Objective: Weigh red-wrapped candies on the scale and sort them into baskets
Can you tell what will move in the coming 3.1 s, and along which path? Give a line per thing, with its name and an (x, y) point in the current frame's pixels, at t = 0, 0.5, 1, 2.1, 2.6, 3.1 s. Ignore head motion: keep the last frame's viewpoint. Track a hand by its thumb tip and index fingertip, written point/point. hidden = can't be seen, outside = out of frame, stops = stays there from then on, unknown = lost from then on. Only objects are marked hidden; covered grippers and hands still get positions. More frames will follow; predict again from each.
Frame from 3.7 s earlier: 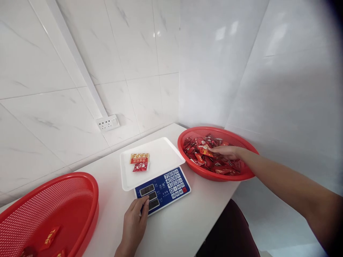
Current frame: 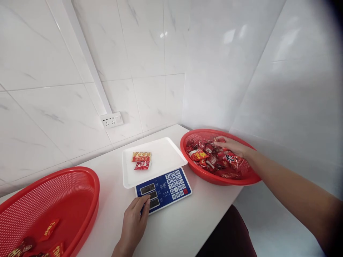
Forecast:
small red candy with gold character: hidden (207, 133) (163, 157) (157, 164) stops
right hand: (211, 144)/(214, 142) (203, 137)/(207, 133) (163, 162)/(163, 154) (163, 158)/(162, 149) (181, 143)/(178, 137) unknown

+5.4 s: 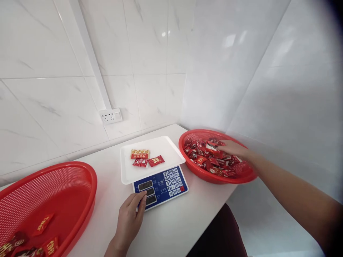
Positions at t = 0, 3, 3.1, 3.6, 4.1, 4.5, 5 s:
small dark red and white candy: hidden hidden (208, 152) (211, 142) (163, 145) (164, 147) (188, 156)
left hand: (144, 198)/(147, 194) (124, 197)/(124, 187) stops

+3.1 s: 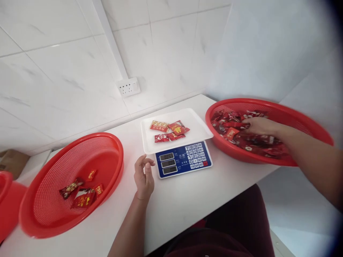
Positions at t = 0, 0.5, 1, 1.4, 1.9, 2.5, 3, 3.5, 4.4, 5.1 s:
small dark red and white candy: (244, 126) (255, 112) (186, 117) (187, 119) (217, 130) (205, 138) (163, 135) stops
right hand: (240, 130)/(241, 129) (250, 117)/(252, 110) (184, 120)/(181, 115) (185, 120)/(182, 118) (216, 130)/(215, 127) (206, 140)/(201, 136) (177, 130)/(171, 119) (214, 164)/(212, 160) (208, 164)/(205, 154) (213, 164)/(208, 157)

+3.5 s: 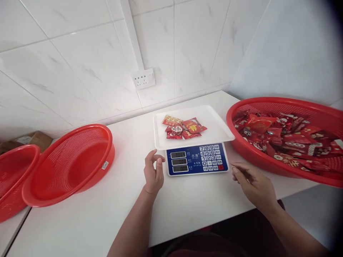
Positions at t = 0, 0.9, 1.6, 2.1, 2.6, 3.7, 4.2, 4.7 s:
blue digital scale with white tray: (193, 139) (194, 140) (197, 145) (199, 143) stops
right hand: (233, 169)/(230, 164) (225, 168)/(222, 156) (231, 168)/(225, 160) (230, 168)/(226, 160) (224, 159)/(220, 153) (300, 103)/(282, 106) (274, 135)/(277, 139) (266, 154)/(246, 140)

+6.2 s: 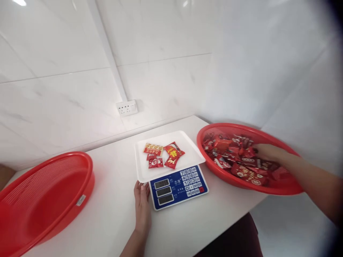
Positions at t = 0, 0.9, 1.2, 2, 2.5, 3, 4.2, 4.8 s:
small orange-red candy: (249, 152) (213, 145) hidden hidden hidden hidden hidden hidden
left hand: (140, 185)/(139, 179) (140, 186)/(140, 179) (139, 187)/(139, 180) (140, 186)/(140, 179) (148, 163)/(148, 157) (166, 160)/(163, 155) (163, 166)/(165, 162) (171, 163)/(174, 164)
right hand: (250, 144)/(255, 150) (212, 149)/(211, 143) (175, 154)/(172, 145) (205, 181)/(206, 171) (202, 182)/(202, 172) (202, 182)/(201, 172) (202, 182)/(199, 174) (202, 182)/(199, 174)

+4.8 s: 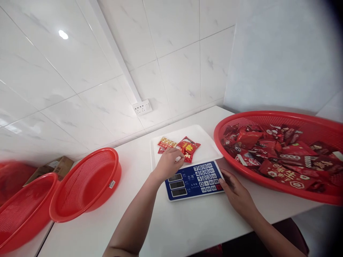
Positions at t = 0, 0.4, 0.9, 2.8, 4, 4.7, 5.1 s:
red plastic mesh basket with sticker: (86, 185) (86, 185) (86, 185) (86, 185) (86, 182) (99, 175) (99, 175)
larger red packet with yellow print: (189, 146) (191, 146) (181, 134) (189, 149) stops
left hand: (183, 158)/(186, 159) (196, 148)/(191, 135) (179, 131)/(177, 127) unknown
right hand: (219, 178)/(217, 169) (220, 178)/(218, 170) (220, 178)/(218, 170) (188, 170)/(184, 160) (204, 172)/(202, 157) (198, 171)/(194, 160) (192, 152)/(187, 144)

